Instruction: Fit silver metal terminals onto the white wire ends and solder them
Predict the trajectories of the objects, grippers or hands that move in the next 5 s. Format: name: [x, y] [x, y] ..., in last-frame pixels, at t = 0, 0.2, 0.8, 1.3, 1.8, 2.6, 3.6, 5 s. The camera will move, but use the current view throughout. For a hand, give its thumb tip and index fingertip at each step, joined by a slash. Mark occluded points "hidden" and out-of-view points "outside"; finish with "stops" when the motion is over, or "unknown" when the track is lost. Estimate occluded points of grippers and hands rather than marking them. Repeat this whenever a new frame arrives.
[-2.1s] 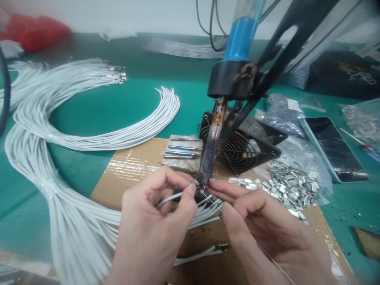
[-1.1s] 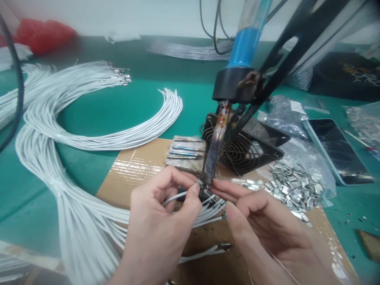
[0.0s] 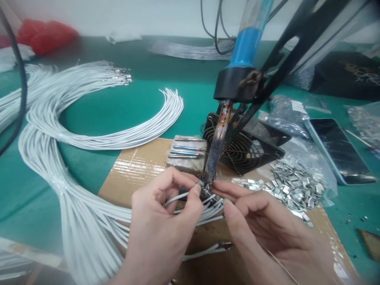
thin silver solder wire: [277, 261] [278, 261] [277, 261] [269, 255] [269, 253] [269, 254] hidden hidden
left hand: [202, 190]/[202, 196] [198, 186]/[199, 193] [196, 185]/[199, 195] [199, 190]/[202, 199] [199, 189]/[202, 197] [201, 192]/[202, 201] [203, 192]/[203, 201] [164, 239]/[174, 234]

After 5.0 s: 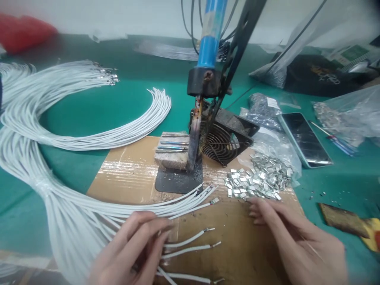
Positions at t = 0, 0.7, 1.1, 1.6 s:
thin silver solder wire: hidden [282, 240] [281, 240] [307, 253]
white wire: hidden [185, 236] [190, 247] [183, 226]
silver metal terminal: hidden [229, 190] [227, 190] [239, 203]
left hand: [154, 229]/[163, 223] [144, 219]/[142, 221] [175, 242]/[183, 263] [204, 219]/[191, 230]
right hand: [257, 204]/[252, 205] [232, 194]/[227, 193] [231, 194]/[227, 194] [237, 198]/[239, 201]

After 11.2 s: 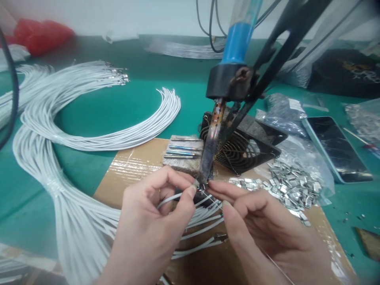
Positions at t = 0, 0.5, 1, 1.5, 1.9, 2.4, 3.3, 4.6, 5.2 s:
thin silver solder wire: [276, 265] [277, 267] [276, 266] [275, 267] [275, 266] [270, 263] [268, 262] stops

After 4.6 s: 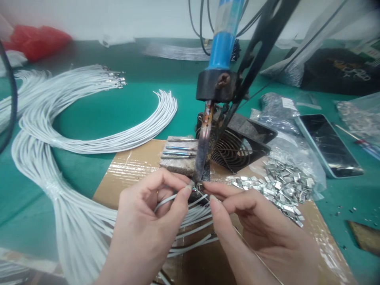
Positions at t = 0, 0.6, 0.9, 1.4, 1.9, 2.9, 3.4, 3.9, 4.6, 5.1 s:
thin silver solder wire: [255, 253] [256, 254] [256, 255] [256, 260] [253, 255] [248, 250] [246, 254] [252, 256] [268, 280] [278, 247]
white wire: [166, 200] [167, 200] [166, 204] [168, 205] [169, 205] [168, 205] [167, 205] [169, 207] [171, 250] [171, 256]
silver metal terminal: [198, 187] [198, 187] [198, 189] [197, 190] [198, 188] [198, 188] [197, 188] [199, 192] [206, 226] [213, 231]
left hand: [194, 192]/[191, 195] [193, 190]/[191, 197] [189, 192]/[190, 199] [190, 190]/[193, 203] [194, 189]/[190, 203] [192, 189]/[195, 198] [190, 188]/[193, 200] [193, 193]/[193, 202] [211, 234]/[195, 240] [212, 239]/[197, 247]
right hand: [211, 198]/[214, 222] [211, 198]/[215, 222] [214, 199]/[216, 225] [210, 201]/[214, 228] [209, 198]/[212, 219] [207, 199]/[210, 218] [206, 200]/[209, 217] [214, 199]/[214, 217] [214, 210]/[217, 241] [276, 211]/[229, 213]

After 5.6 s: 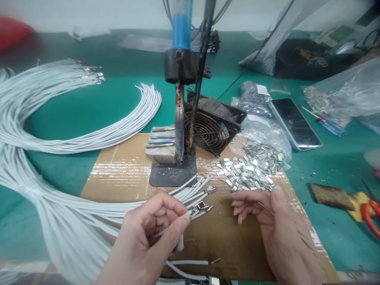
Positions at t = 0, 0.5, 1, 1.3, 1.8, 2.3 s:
thin silver solder wire: [268, 210] [287, 228] [291, 228] [293, 229] [301, 231] [292, 241]
white wire: [160, 233] [159, 236] [157, 253] hidden hidden hidden
white wire: hidden hidden hidden [186, 249] [186, 249] [195, 257]
left hand: [199, 219]/[186, 224] [199, 212]/[186, 228] [175, 228]/[181, 242] [153, 219]/[154, 215] [144, 220]/[146, 225] [188, 246]/[183, 259]
right hand: [268, 184]/[232, 197] [258, 186]/[229, 199] [261, 187]/[232, 198] [260, 186]/[233, 198] [253, 186]/[240, 198] [234, 190]/[233, 194]

